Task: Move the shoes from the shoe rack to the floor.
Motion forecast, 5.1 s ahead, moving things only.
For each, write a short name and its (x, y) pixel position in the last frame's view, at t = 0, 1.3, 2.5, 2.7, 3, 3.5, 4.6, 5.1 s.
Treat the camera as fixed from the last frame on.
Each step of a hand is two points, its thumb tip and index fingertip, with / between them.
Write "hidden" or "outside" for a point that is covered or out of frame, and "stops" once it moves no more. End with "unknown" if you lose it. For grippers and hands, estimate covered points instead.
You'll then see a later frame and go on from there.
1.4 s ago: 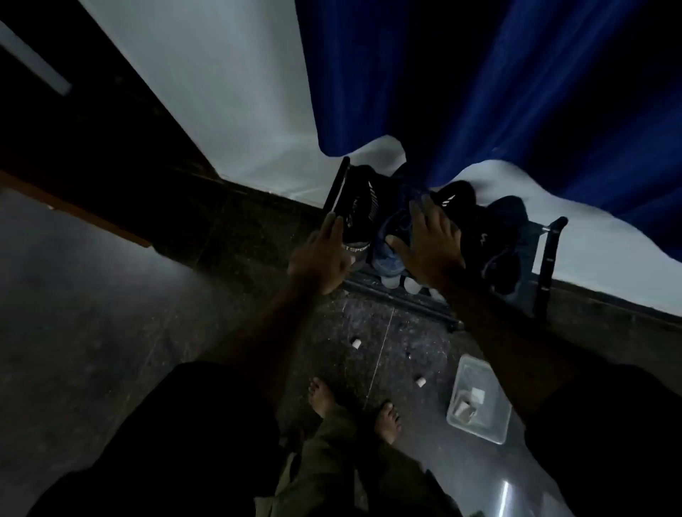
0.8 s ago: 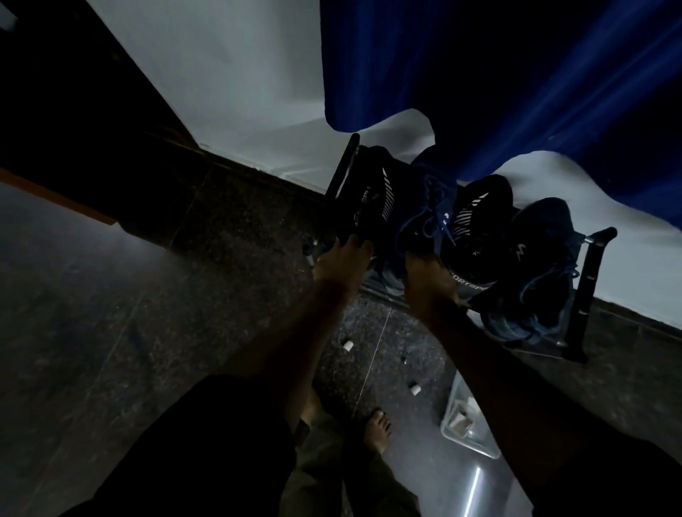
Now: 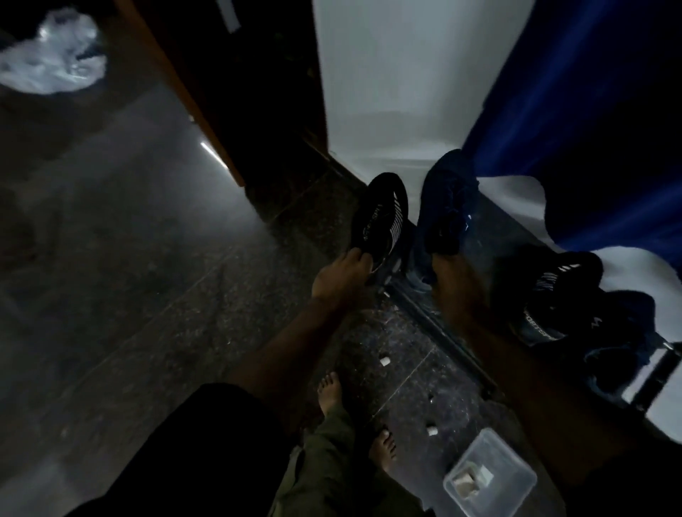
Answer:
black sneaker with white stripes: (382, 222) (199, 324) (209, 328) stops
blue sneaker: (444, 213) (253, 304) (241, 305) stops
left hand: (368, 277)/(364, 263) (204, 348)/(202, 341) (235, 298)/(226, 283) (274, 271)/(263, 249) (405, 266)/(397, 239) (635, 352)/(661, 306) (544, 351)/(562, 326) (544, 344)/(555, 324)
right hand: (443, 277)/(436, 269) (251, 317)/(253, 318) (260, 289)/(260, 275) (295, 268)/(307, 268) (442, 255)/(444, 240) outside (582, 395)/(597, 368) (610, 401)/(602, 368)

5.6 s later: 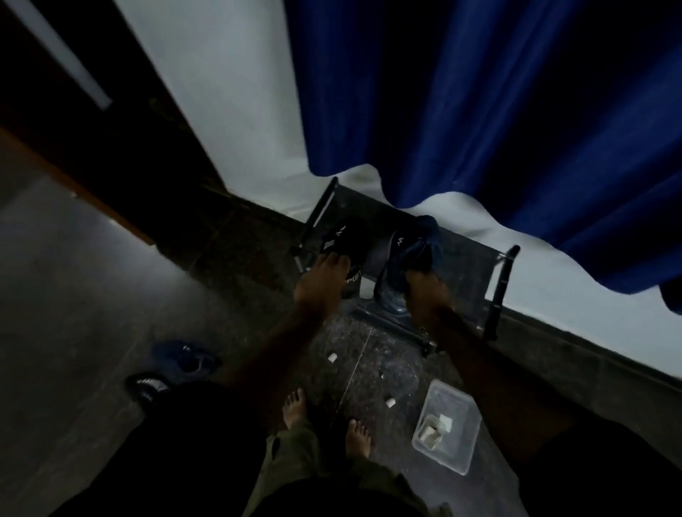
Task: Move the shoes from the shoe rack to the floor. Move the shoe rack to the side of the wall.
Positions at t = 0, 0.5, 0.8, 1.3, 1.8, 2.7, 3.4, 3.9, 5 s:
black sneaker with white stripes: (344, 247) (217, 298) (185, 328) (198, 331) (200, 323) (214, 321) stops
blue sneaker: (409, 259) (269, 262) (234, 302) (246, 318) (227, 307) (234, 295) (234, 295) hidden hidden
left hand: (343, 283)/(343, 264) (215, 335)/(207, 317) (176, 350)/(173, 340) (191, 340)/(189, 332) (200, 339)/(194, 325) (239, 304)/(236, 289) (384, 273)/(386, 246) (390, 312)/(391, 284) (363, 370)/(365, 340)
right hand: (415, 289)/(410, 277) (275, 293)/(276, 296) (234, 320)/(235, 318) (241, 324)/(242, 323) (232, 319)/(231, 319) (253, 294)/(261, 293) (402, 273)/(415, 260) (420, 321)/(438, 311) (410, 388)/(438, 375)

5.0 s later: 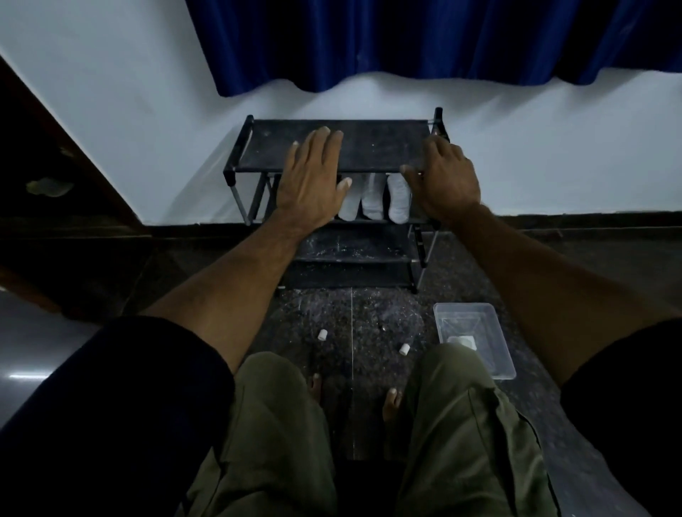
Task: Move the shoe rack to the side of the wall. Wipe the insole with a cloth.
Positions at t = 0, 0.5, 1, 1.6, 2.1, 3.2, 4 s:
small white cloth: (458, 354) (458, 354) (458, 354) (458, 354) (458, 354) (440, 303) (386, 240)
left hand: (347, 179)/(334, 132) (350, 196)/(339, 158) (364, 201)/(354, 162) (397, 263)/(393, 230) (395, 300)/(394, 273) (407, 294)/(395, 275) (387, 240)/(385, 241)
right hand: (404, 167)/(426, 146) (391, 184)/(409, 166) (391, 197)/(407, 175) (443, 274)/(458, 261) (457, 361)/(455, 351) (441, 296)/(445, 296) (384, 238)/(382, 242)

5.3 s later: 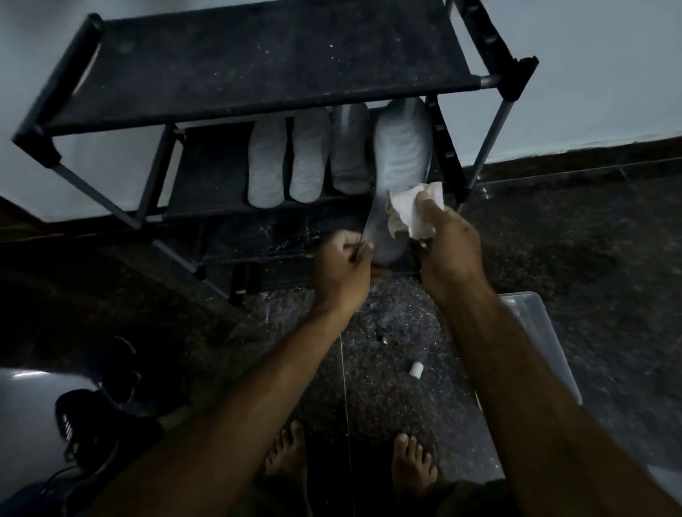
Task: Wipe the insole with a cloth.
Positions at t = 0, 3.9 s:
small white cloth: (413, 209) (260, 232)
gray insole: (397, 171) (293, 350)
left hand: (369, 242)/(371, 244) (206, 224)/(267, 216)
right hand: (415, 200)/(408, 207) (260, 229)/(248, 221)

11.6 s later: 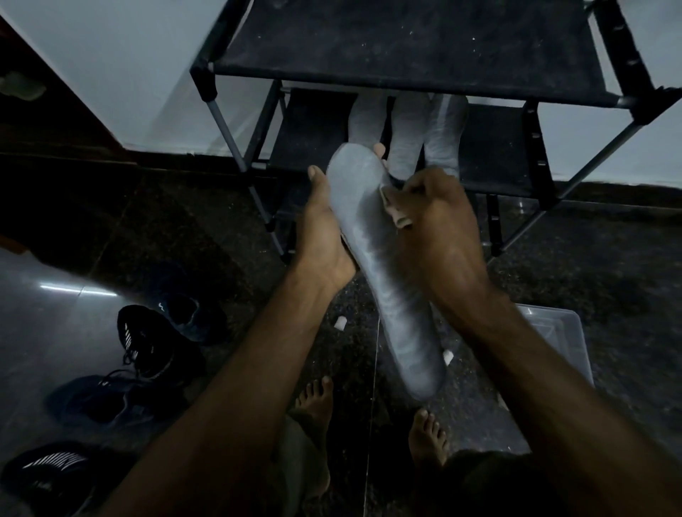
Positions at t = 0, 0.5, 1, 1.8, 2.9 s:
small white cloth: (395, 210) (385, 220) (360, 240) (398, 206) (372, 218)
gray insole: hidden hidden (383, 296) (377, 269) (373, 246)
right hand: (410, 221)/(393, 205) (388, 220)/(380, 208) (351, 238)/(346, 223) (385, 190)/(377, 193) (365, 215)/(367, 213)

